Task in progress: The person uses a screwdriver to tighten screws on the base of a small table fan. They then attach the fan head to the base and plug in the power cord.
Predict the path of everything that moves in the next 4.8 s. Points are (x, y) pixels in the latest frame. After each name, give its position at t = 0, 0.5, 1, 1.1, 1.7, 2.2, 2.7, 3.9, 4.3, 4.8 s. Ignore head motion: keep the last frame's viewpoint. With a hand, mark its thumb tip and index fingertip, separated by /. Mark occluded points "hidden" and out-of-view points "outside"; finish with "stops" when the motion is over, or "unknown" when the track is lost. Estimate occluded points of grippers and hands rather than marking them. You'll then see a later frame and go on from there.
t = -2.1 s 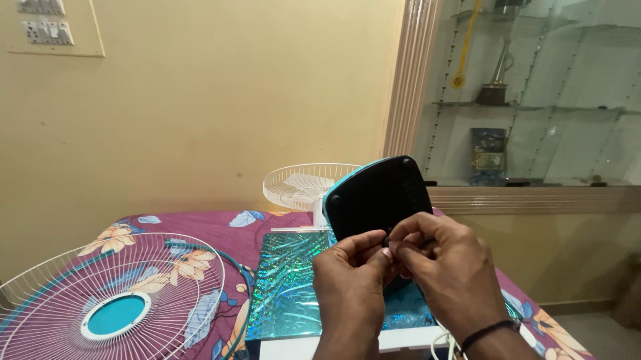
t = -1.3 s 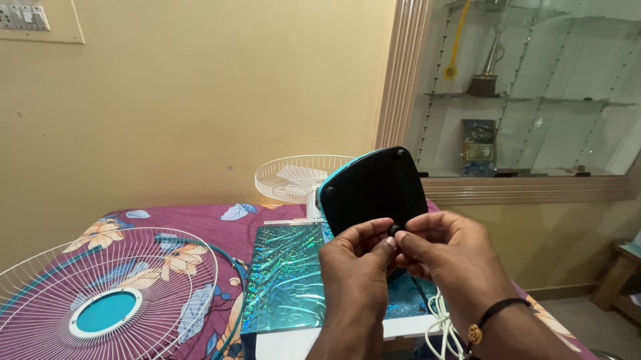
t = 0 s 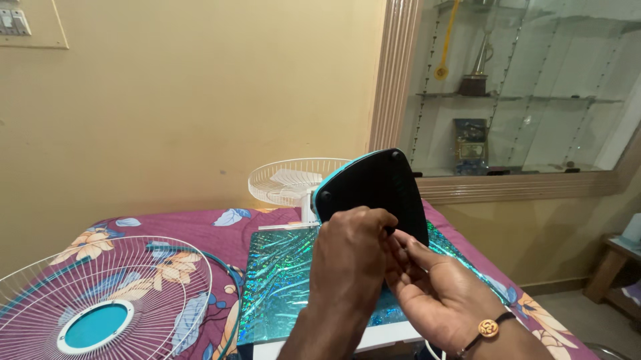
small black rubber foot: (390, 230) (367, 232) (368, 262) (368, 270) (470, 285) hidden hidden (470, 247) (472, 245) (470, 241)
left hand: (385, 232)/(392, 220) (367, 235)/(364, 225) (369, 269)/(366, 260) (369, 277)/(365, 268) (471, 291)/(464, 282) (502, 283)/(493, 282) (466, 282)/(456, 275) (465, 250)/(464, 248) stops
right hand: (418, 243)/(400, 237) (425, 273)/(406, 260) (468, 308)/(451, 313) (467, 308)/(449, 308) (539, 319)/(533, 320) (617, 297)/(608, 300) (567, 276)/(557, 274) (484, 252)/(475, 244) (489, 248)/(477, 239) (485, 239)/(477, 239)

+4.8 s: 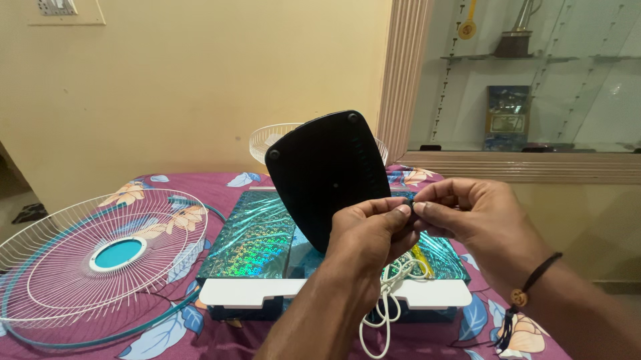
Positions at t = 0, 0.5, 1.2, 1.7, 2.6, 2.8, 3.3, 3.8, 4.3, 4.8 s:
table fan with black base: (327, 178) (327, 178) (327, 178) (327, 178) (327, 178) (327, 178) (327, 178) (327, 178) (325, 180) (318, 168)
small black rubber foot: (410, 204) (417, 203) (404, 212) (387, 223) (368, 214) (366, 217) (360, 221) (363, 219) (377, 208) (371, 219)
left hand: (403, 209)/(407, 208) (412, 205)/(413, 202) (398, 216)/(404, 215) (378, 228)/(383, 226) (359, 215)/(370, 220) (360, 221)/(364, 224) (358, 222)/(347, 234) (281, 209)/(257, 203) (322, 217)/(304, 206) (307, 201)/(293, 193)
right hand: (423, 203)/(418, 203) (430, 207)/(432, 209) (414, 212)/(411, 221) (396, 217)/(396, 231) (378, 212)/(378, 219) (378, 212)/(377, 220) (369, 221)/(364, 224) (369, 214)/(374, 227) (383, 204)/(394, 221) (375, 218)/(377, 230)

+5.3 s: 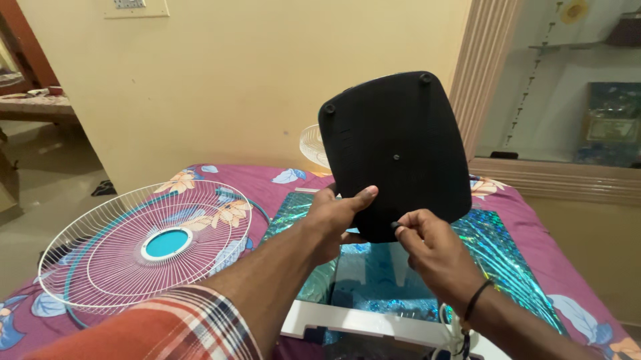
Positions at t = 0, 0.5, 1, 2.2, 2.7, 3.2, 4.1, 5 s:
small black rubber foot: (396, 226) (381, 238) (383, 237) (380, 238) (378, 232) stops
yellow-handled screwdriver: (502, 303) (502, 303) (502, 303) (502, 303) (502, 303) (493, 286) (421, 269) (400, 257)
left hand: (374, 190)/(356, 194) (381, 187)/(370, 195) (386, 188)/(370, 195) (381, 229)/(365, 197) (375, 229)/(348, 180) (372, 224)/(353, 191) (375, 223)/(364, 190) (377, 226)/(367, 195)
right hand: (394, 225)/(395, 232) (384, 240)/(389, 242) (386, 239)/(391, 242) (386, 234)/(388, 241) (493, 267)/(501, 260) (503, 300)/(504, 294) (408, 270)/(409, 249) (405, 265)/(401, 254)

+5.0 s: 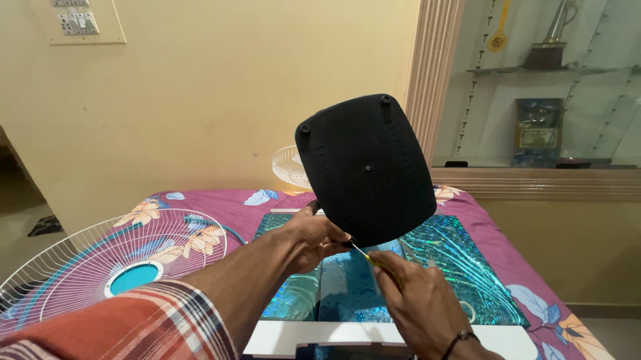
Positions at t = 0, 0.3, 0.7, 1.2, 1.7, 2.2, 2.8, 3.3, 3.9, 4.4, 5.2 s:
yellow-handled screwdriver: (372, 261) (371, 261) (375, 262) (372, 256) (370, 259) (389, 267) (384, 265) (363, 252) (375, 265) (378, 265) (384, 263)
left hand: (349, 235)/(337, 207) (347, 236)/(330, 203) (348, 236)/(328, 203) (348, 237)/(327, 205) (348, 237)/(330, 206) (347, 236)/(326, 205) (346, 235)/(326, 209) (345, 239)/(326, 207) (347, 242)/(331, 218) (347, 239)/(318, 221) (350, 239)/(320, 219)
right hand: (376, 269)/(373, 259) (382, 260)/(372, 273) (387, 252)/(376, 255) (373, 267)/(377, 261) (377, 254)/(367, 267) (391, 257)/(371, 267) (369, 270)/(365, 250) (381, 274)/(366, 253) (383, 258)/(374, 265) (366, 270)/(368, 258) (371, 267)/(372, 255)

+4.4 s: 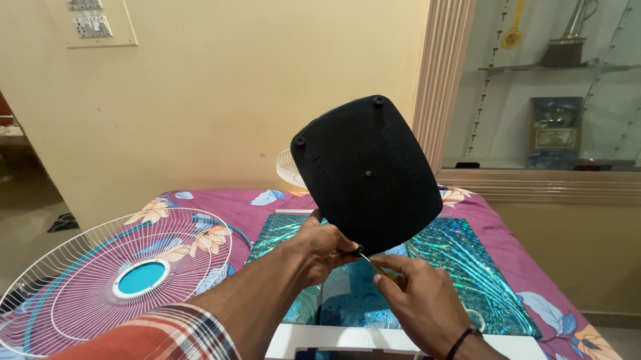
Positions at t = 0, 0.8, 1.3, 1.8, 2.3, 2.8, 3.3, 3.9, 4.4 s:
yellow-handled screwdriver: (384, 273) (389, 271) (391, 275) (389, 271) (375, 265) (394, 282) (389, 272) (371, 261) (372, 258)
left hand: (353, 243)/(324, 224) (356, 243)/(326, 222) (356, 243)/(332, 222) (355, 246)/(328, 218) (354, 246)/(328, 215) (353, 242)/(337, 219) (353, 242)/(327, 216) (352, 243)/(335, 220) (351, 243)/(329, 218)
right hand: (372, 275)/(374, 263) (377, 272)/(378, 259) (378, 280)/(378, 260) (377, 273)/(377, 261) (385, 263)/(374, 269) (394, 265)/(371, 279) (385, 281)/(378, 256) (388, 287)/(375, 261) (382, 273)/(374, 260)

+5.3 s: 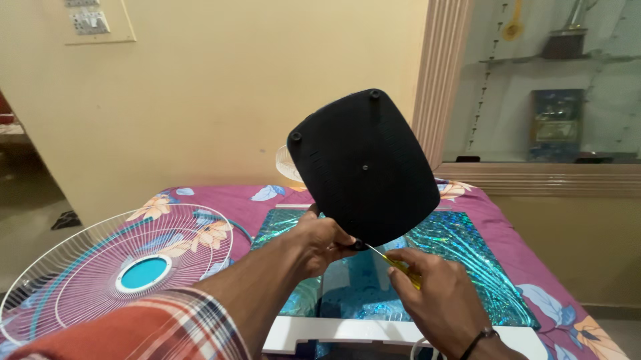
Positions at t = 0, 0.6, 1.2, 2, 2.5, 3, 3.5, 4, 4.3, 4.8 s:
yellow-handled screwdriver: (397, 266) (391, 266) (369, 266) (387, 271) (386, 274) (366, 258) (365, 259) (364, 260) (367, 261) (387, 274)
left hand: (351, 239)/(339, 208) (353, 240)/(330, 216) (348, 247)/(329, 219) (348, 247)/(327, 213) (348, 244)/(326, 213) (348, 244)/(323, 215) (348, 246)/(327, 213) (351, 242)/(327, 219) (351, 244)/(325, 217) (350, 243)/(334, 215)
right hand: (391, 270)/(389, 257) (382, 275)/(378, 254) (376, 271)/(368, 275) (385, 276)/(383, 262) (380, 283)/(371, 258) (377, 278)/(372, 263) (382, 283)/(366, 254) (383, 292)/(366, 258) (387, 285)/(381, 274) (381, 280)/(375, 260)

